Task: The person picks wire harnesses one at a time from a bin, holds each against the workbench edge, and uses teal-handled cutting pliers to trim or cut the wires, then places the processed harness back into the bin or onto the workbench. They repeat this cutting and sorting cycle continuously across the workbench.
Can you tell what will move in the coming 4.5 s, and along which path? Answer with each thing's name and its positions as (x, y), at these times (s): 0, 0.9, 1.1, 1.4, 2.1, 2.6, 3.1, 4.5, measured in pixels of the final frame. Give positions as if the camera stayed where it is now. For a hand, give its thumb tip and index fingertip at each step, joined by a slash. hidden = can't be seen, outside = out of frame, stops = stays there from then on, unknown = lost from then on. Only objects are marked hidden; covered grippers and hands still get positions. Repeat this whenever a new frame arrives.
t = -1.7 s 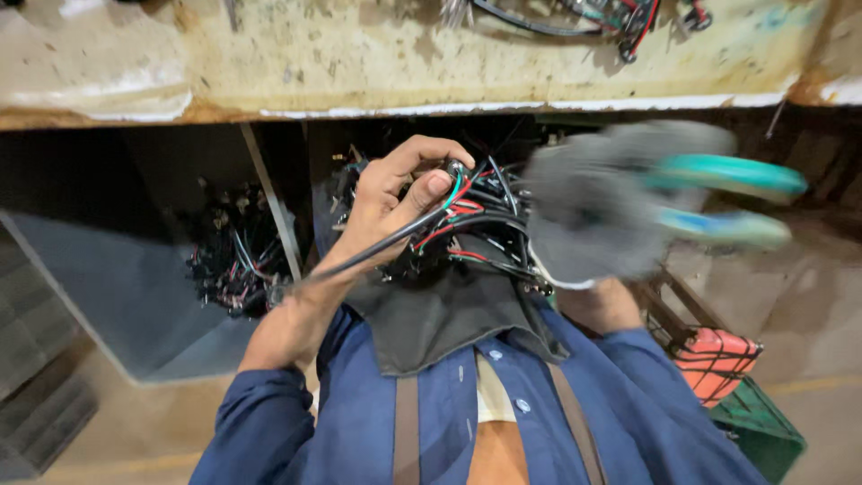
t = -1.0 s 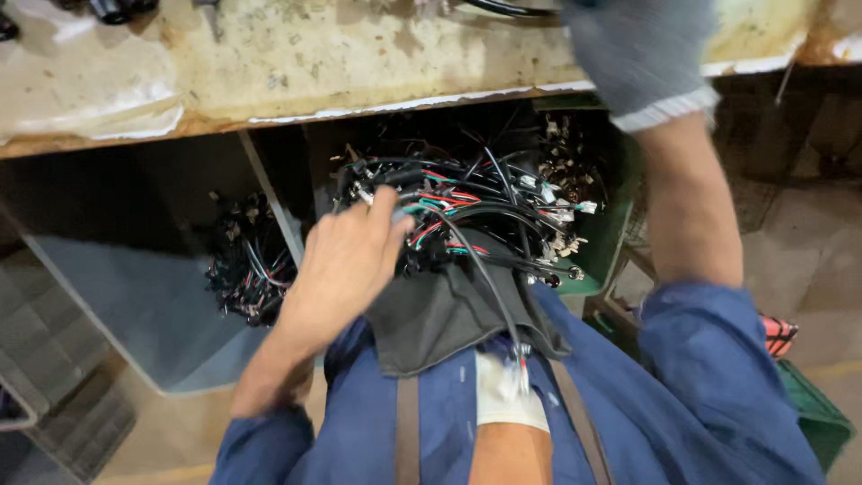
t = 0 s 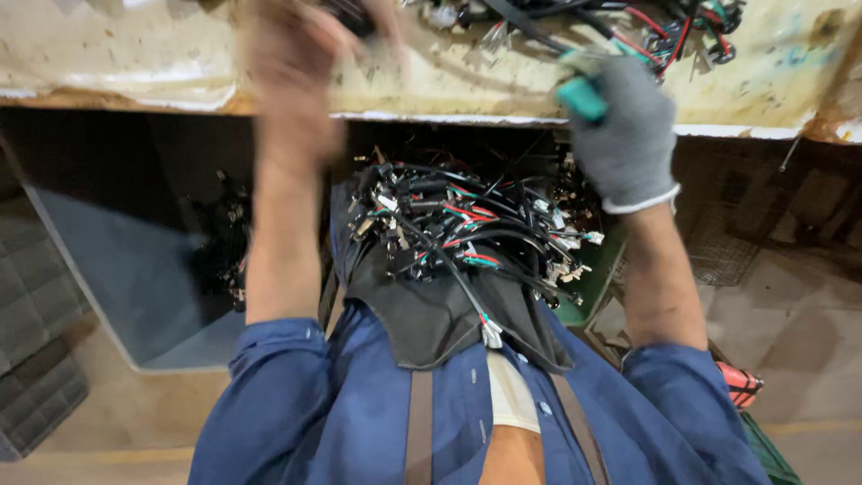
teal-handled pliers: (587, 89) (656, 167) (614, 189) (523, 301) (612, 99) (578, 114) (598, 99) (682, 45)
black wire harness: (525, 27) (389, 235) (372, 264) (352, 268) (528, 210) (496, 238) stops
black wire harness: hidden hidden hidden hidden hidden (545, 40) (570, 22) (500, 247)
black ignition lock barrel: (343, 16) (457, 210) (443, 224) (422, 241) (433, 248) (414, 276) (414, 276) hidden
left hand: (351, 57)/(400, 71) (480, 220)/(483, 183) (464, 213)/(472, 156) (434, 245)/(445, 217) (421, 280)/(445, 245) (327, 83)/(335, 61) unknown
right hand: (571, 88)/(575, 60) (524, 155)/(517, 135) (558, 182)/(559, 151) (506, 315)/(492, 293) (655, 96)/(651, 66) (566, 112)/(593, 91) (597, 96)/(614, 66) (688, 57)/(705, 31)

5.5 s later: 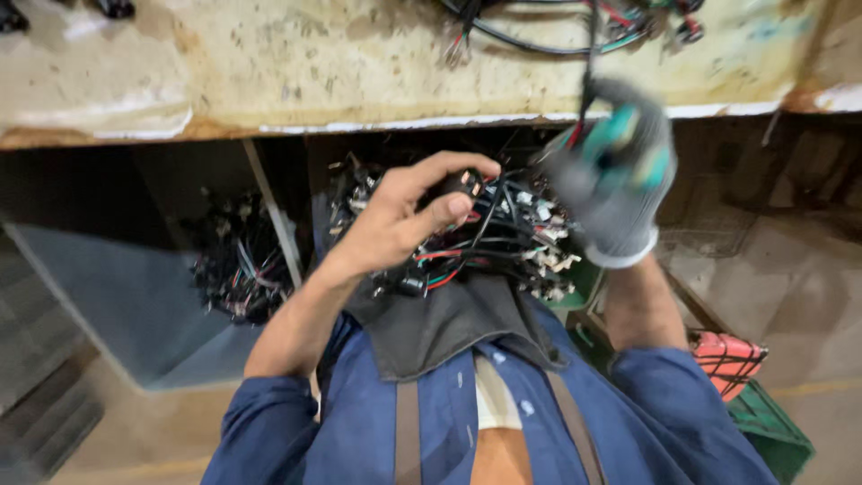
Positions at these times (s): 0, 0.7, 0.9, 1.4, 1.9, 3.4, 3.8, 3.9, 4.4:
teal-handled pliers: (622, 148) (638, 206) (638, 198) (645, 112) (563, 131) (585, 58) (601, 57) (640, 41) (604, 195)
black wire harness: (590, 74) (405, 266) (427, 205) (475, 289) (498, 274) (498, 274) (498, 274) (498, 274) hidden
black wire harness: hidden hidden hidden hidden (516, 38) (526, 8) (530, 23) (533, 28) (503, 96)
black ignition lock barrel: (458, 186) (435, 216) (407, 197) (398, 248) (412, 290) stops
black ignition lock barrel: hidden hidden hidden hidden hidden hidden outside (350, 107) (415, 205)
left hand: (465, 205)/(484, 173) (463, 227)/(466, 187) (423, 191)/(415, 156) (394, 216)/(404, 199) outside unknown
right hand: (578, 120)/(597, 71) (485, 200)/(501, 185) (483, 228)/(499, 221) (621, 104)/(633, 80) (571, 114)/(588, 98) (588, 65)/(610, 51) (601, 62)/(613, 56) (585, 82)/(589, 81) (499, 211)/(506, 188)

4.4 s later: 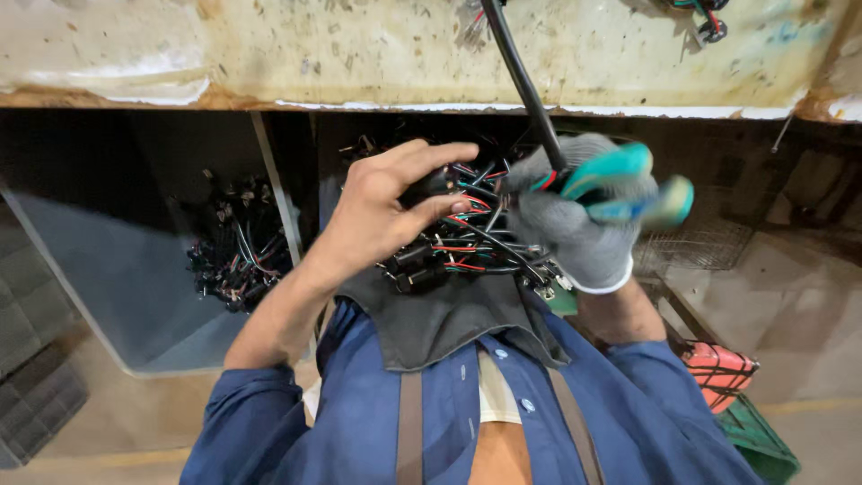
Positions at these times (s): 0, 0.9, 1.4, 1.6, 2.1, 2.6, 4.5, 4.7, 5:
teal-handled pliers: (617, 189) (654, 158) (654, 21) (667, 10) (588, 95) (563, 102) (583, 107) (577, 111) (607, 76)
black wire harness: (523, 84) (390, 167) (542, 223) (542, 223) (542, 223) (542, 223) hidden hidden hidden
black wire harness: hidden hidden hidden hidden (508, 11) (473, 13) hidden hidden hidden
black wire harness: hidden hidden hidden hidden hidden hidden (509, 33) (527, 46) (539, 19)
black ignition lock barrel: (431, 185) (441, 220) (473, 199) (473, 199) (473, 199) (473, 199) (473, 199) (473, 199) hidden
black ignition lock barrel: hidden hidden hidden hidden outside (413, 141) hidden hidden hidden
black ignition lock barrel: hidden hidden hidden hidden hidden hidden hidden outside (464, 139)
left hand: (453, 212)/(467, 148) (480, 228)/(460, 122) (387, 89)/(369, 36) unknown
right hand: (510, 201)/(519, 177) (500, 158)/(502, 146) outside outside (590, 90)/(596, 55) (563, 93)/(579, 77) (596, 109)/(605, 90) (581, 106)/(603, 91) (592, 78)/(614, 57)

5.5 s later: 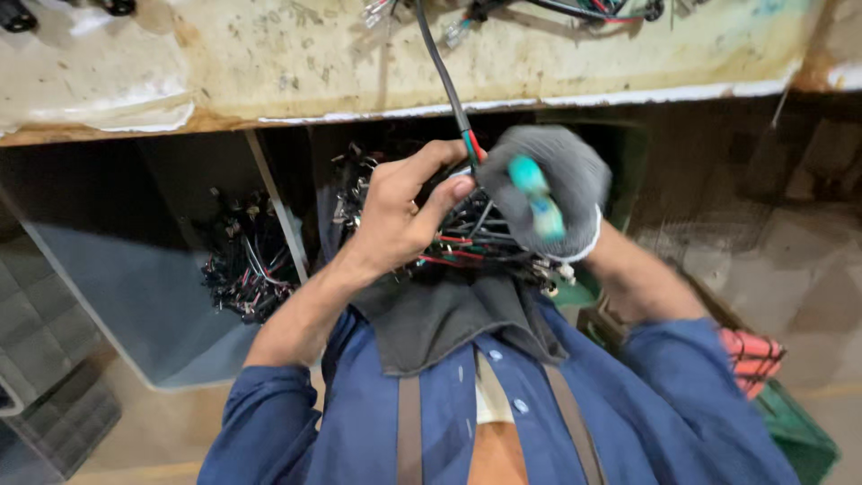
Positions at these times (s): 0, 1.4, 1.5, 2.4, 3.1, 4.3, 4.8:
teal-handled pliers: (536, 197) (609, 61) (728, 53) (533, 97) (514, 88) (624, 99) (551, 103)
black wire harness: (442, 74) (545, 215) (545, 215) (545, 215) hidden hidden hidden
black wire harness: hidden hidden hidden (444, 38) (420, 52) (438, 128) hidden
black wire harness: hidden hidden hidden hidden hidden (466, 32) (437, 18)
black ignition lock barrel: (451, 178) (496, 265) stops
black ignition lock barrel: hidden hidden hidden (408, 164) (427, 147) (444, 215) hidden
right hand: (498, 174)/(505, 166) (605, 43)/(613, 13) (671, 29)/(698, 6) (516, 113)/(527, 57) (519, 83)/(528, 63) (539, 113)/(551, 80) (574, 87)/(574, 36)

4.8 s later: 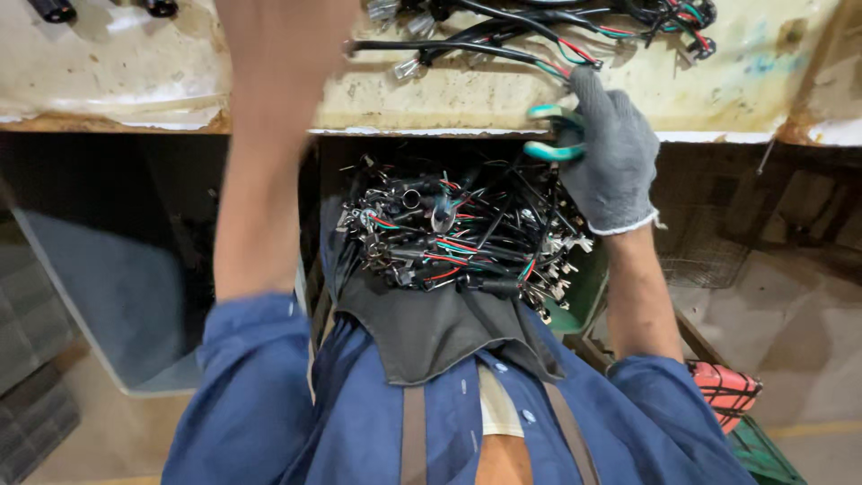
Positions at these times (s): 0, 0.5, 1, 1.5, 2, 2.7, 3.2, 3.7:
teal-handled pliers: (559, 135) (566, 134) (531, 156) (564, 101) (545, 193) (661, 248) (547, 93) (577, 85)
black wire harness: (458, 47) (449, 48) (488, 41) (483, 41) (388, 96) (390, 133) (523, 219) (523, 219)
black ignition lock barrel: hidden hidden (462, 206) (462, 182) (453, 199) (453, 225) (450, 203) (450, 203)
right hand: (580, 121)/(585, 76) (562, 135)/(570, 84) (550, 136)/(548, 122) (555, 106)/(576, 89) (489, 183)/(496, 174) (494, 203)/(512, 201) (554, 103)/(570, 81) (561, 86)/(582, 49)

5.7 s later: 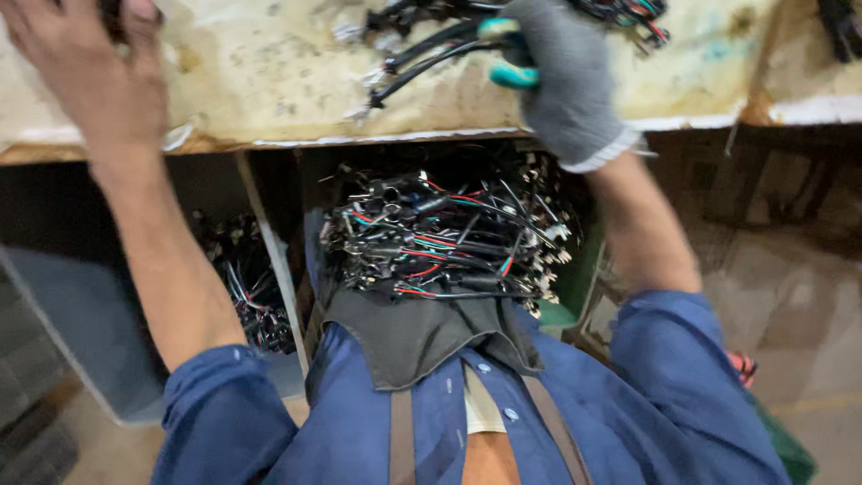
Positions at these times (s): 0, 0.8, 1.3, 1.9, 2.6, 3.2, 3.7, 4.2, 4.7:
teal-handled pliers: (512, 57) (579, 67) (487, 237) (519, 214) (645, 186) (553, 58) (541, 71) (531, 82) (522, 92)
black wire harness: (431, 62) (470, 42) (434, 98) (432, 91) (403, 124) (374, 157) (472, 289) hidden hidden
black wire harness: hidden hidden hidden hidden hidden (471, 9) (471, 9) (471, 9) (427, 65)
black ignition lock barrel: (124, 13) (244, 44) (425, 210) (439, 208) (444, 246) (444, 220) hidden hidden hidden
black ignition lock barrel: hidden (159, 29) (159, 29) (159, 29) (159, 29) (159, 29) (159, 29) (152, 20) (163, 57)
left hand: (151, 11)/outside (289, 86)/(263, 6) (453, 222)/(462, 177) (465, 226)/(467, 177) (471, 260)/(469, 216) (456, 253)/(470, 159) (427, 295)/(418, 274) (198, 73)/(136, 6) (213, 65)/(157, 43)
right hand: (516, 38)/(517, 4) (565, 88)/(576, 55) (465, 216)/(472, 202) (479, 199)/(492, 186) (479, 200)/(497, 187) (475, 92)/(485, 70) unknown

